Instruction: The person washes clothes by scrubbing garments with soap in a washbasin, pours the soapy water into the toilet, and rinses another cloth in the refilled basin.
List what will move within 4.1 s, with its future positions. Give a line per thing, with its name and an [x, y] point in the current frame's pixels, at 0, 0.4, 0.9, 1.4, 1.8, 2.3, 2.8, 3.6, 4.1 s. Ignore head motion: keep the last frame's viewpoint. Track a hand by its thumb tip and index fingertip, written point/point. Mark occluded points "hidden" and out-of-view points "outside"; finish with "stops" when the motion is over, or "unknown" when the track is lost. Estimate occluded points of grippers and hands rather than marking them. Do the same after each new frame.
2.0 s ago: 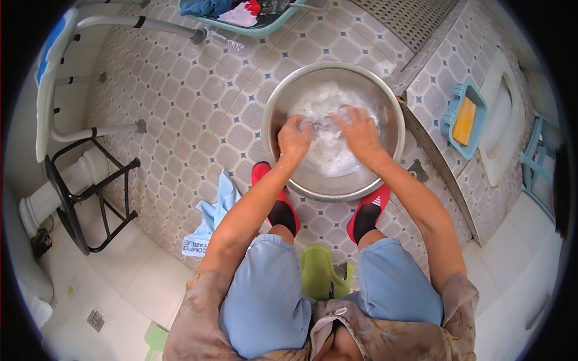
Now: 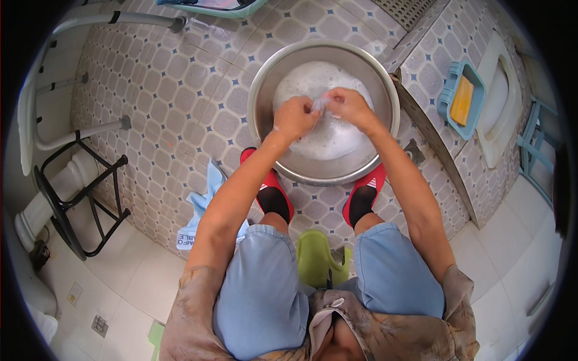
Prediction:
small lilac-grey garment: [319, 106] [316, 106] [308, 114] [318, 106] [301, 119] [310, 122] [319, 126] [305, 117] hidden
left hand: [317, 114]/[308, 111] [311, 98]/[308, 94] [306, 90]/[301, 87] [314, 93]/[318, 92] [295, 92]/[306, 96] [303, 98]/[314, 106] [310, 96]/[321, 105] [299, 104]/[308, 107] [303, 96]/[316, 101]
right hand: [331, 106]/[328, 95] [332, 88]/[329, 83] [324, 102]/[315, 94] [327, 85]/[323, 80] [297, 99]/[308, 102] [288, 111]/[299, 111] [312, 91]/[319, 95] [304, 123]/[303, 117] [301, 111]/[306, 113]

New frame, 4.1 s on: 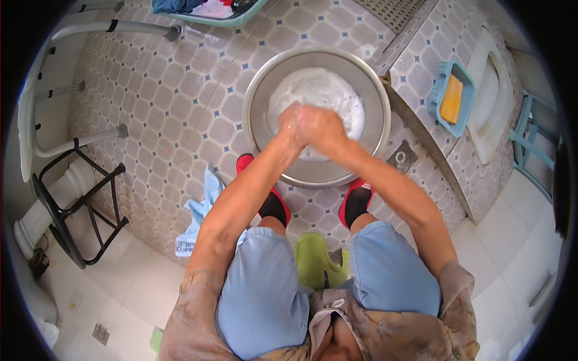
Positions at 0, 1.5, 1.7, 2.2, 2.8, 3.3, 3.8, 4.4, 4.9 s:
small lilac-grey garment: hidden hidden [312, 125] [310, 113] [320, 111] [317, 104] [307, 131] [313, 107] [319, 122]
left hand: [301, 102]/[313, 106] [311, 106]/[319, 109] [314, 112]/[321, 117] [293, 102]/[297, 112] [298, 117]/[293, 107] [295, 102]/[295, 103] [309, 103]/[317, 114] [295, 109]/[300, 115] [318, 128]/[317, 133]
right hand: [300, 116]/[304, 118] [303, 110]/[307, 113] [315, 98]/[318, 106] [326, 97]/[334, 99] [343, 112]/[345, 100] [331, 105]/[331, 91] [298, 107]/[306, 107] [331, 82]/[340, 84] [333, 102]/[341, 89]

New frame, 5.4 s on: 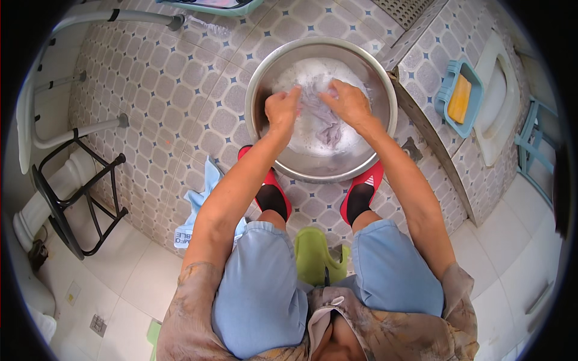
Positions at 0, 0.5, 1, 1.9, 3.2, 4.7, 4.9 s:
small lilac-grey garment: [318, 108] [325, 103] [321, 100] hidden [306, 93] [304, 95] [247, 46]
left hand: [298, 90]/[296, 96] [297, 81]/[298, 83] [306, 85]/[314, 85] [306, 96]/[318, 101] [297, 93]/[294, 97] [297, 67]/[298, 78] [231, 30]/[244, 31]
right hand: [323, 97]/[327, 90] [337, 81]/[331, 82] [332, 87]/[325, 85] [298, 103]/[305, 107] [326, 111]/[323, 95] [355, 107]/[349, 97] [378, 112]/[372, 97]

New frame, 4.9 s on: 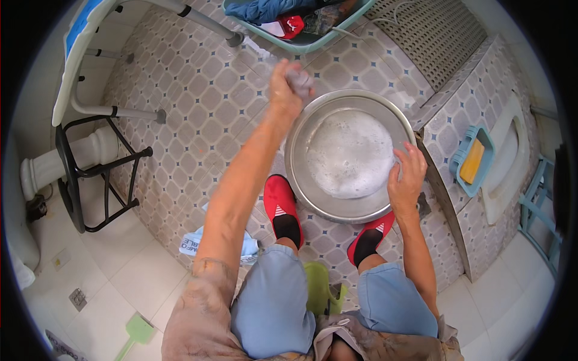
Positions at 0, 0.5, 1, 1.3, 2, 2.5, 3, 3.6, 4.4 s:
round stainless steel basin: [350, 156] [354, 154] [351, 139] [358, 144] [496, 155] [530, 218] [531, 198] [552, 192] [382, 111]
small lilac-grey garment: [299, 82] [308, 70] stops
left hand: [289, 64]/[300, 67] [299, 128]/[295, 120] [283, 113]/[282, 99] [286, 102]/[287, 90] [258, 96]/[267, 93] [241, 112]/[248, 109] [237, 125]/[242, 124] [259, 96]/[269, 95] [307, 30]/[301, 33]
right hand: [400, 166]/[399, 152] [400, 186]/[402, 177] [390, 185]/[390, 169] [403, 193]/[401, 173] [491, 235]/[490, 231] [522, 250]/[522, 248] [545, 223]/[545, 228] unknown

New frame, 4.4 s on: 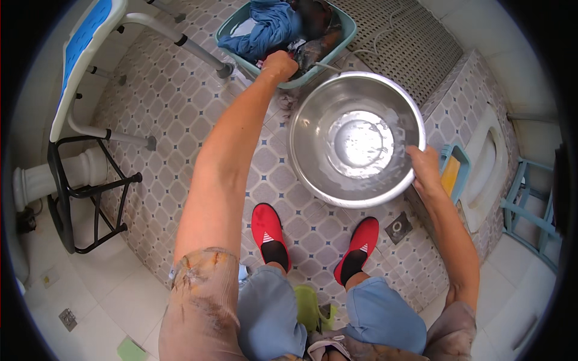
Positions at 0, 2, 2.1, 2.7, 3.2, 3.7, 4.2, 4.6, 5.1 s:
round stainless steel basin: [357, 140] [514, 200] [517, 200] [522, 175] [373, 135] [353, 137] [364, 117] [338, 133] [346, 155]
left hand: [288, 65]/[282, 68] [241, 137]/[242, 137] [240, 138]/[241, 138] [249, 101]/[253, 97] [282, 60]/[280, 64] [311, 106]/[315, 103] [260, 124]/[262, 119] [232, 149]/[233, 145] [196, 249]/[189, 247]
right hand: [407, 148]/[404, 146] [533, 231]/[537, 228] [534, 225]/[541, 221] [543, 215]/[545, 213] [432, 148]/[432, 143] [410, 152]/[409, 145] [432, 146]/[437, 130] [412, 154]/[410, 134] [401, 142]/[403, 134]

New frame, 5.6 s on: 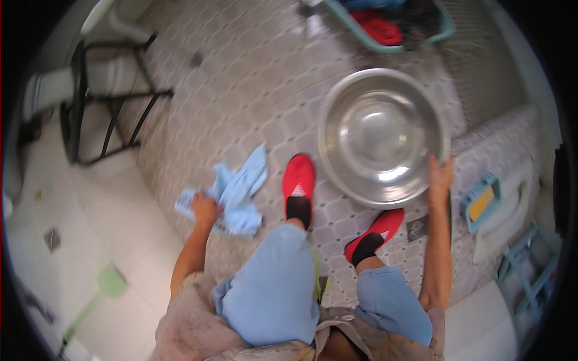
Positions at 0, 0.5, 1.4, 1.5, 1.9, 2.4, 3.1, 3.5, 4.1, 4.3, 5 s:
round stainless steel basin: [383, 138] [375, 139] [382, 116] [380, 116] [382, 113] [397, 113] stops
light blue towel with lettering: [228, 194] [234, 195] [394, 123] [412, 137] [388, 106] [391, 104] [391, 104] [391, 104] [391, 104] [389, 113] [388, 119]
teal plastic tub of laundry: [388, 20] [388, 20] [388, 20] [388, 20] [388, 20] [388, 20] outside [400, 6] [405, 12] [400, 9] [400, 9]
left hand: [223, 206]/[216, 201] [229, 219]/[216, 203] [263, 148]/[267, 102] [327, 130]/[332, 99] [371, 83]/[352, 70] [345, 29]/[341, 34] [359, 20]/[357, 25] [381, 38]/[381, 43] [380, 52]/[381, 57] [383, 77]/[382, 81] [388, 99]/[387, 88]
right hand: [435, 159]/[444, 153] [419, 161]/[430, 155] [419, 132]/[425, 134] [419, 131]/[425, 133] [427, 125]/[435, 122] [425, 93]/[423, 84] [389, 50]/[393, 46] [419, 28]/[415, 35] [402, 36]/[393, 42] [395, 60]/[387, 69] [395, 46]/[390, 59]

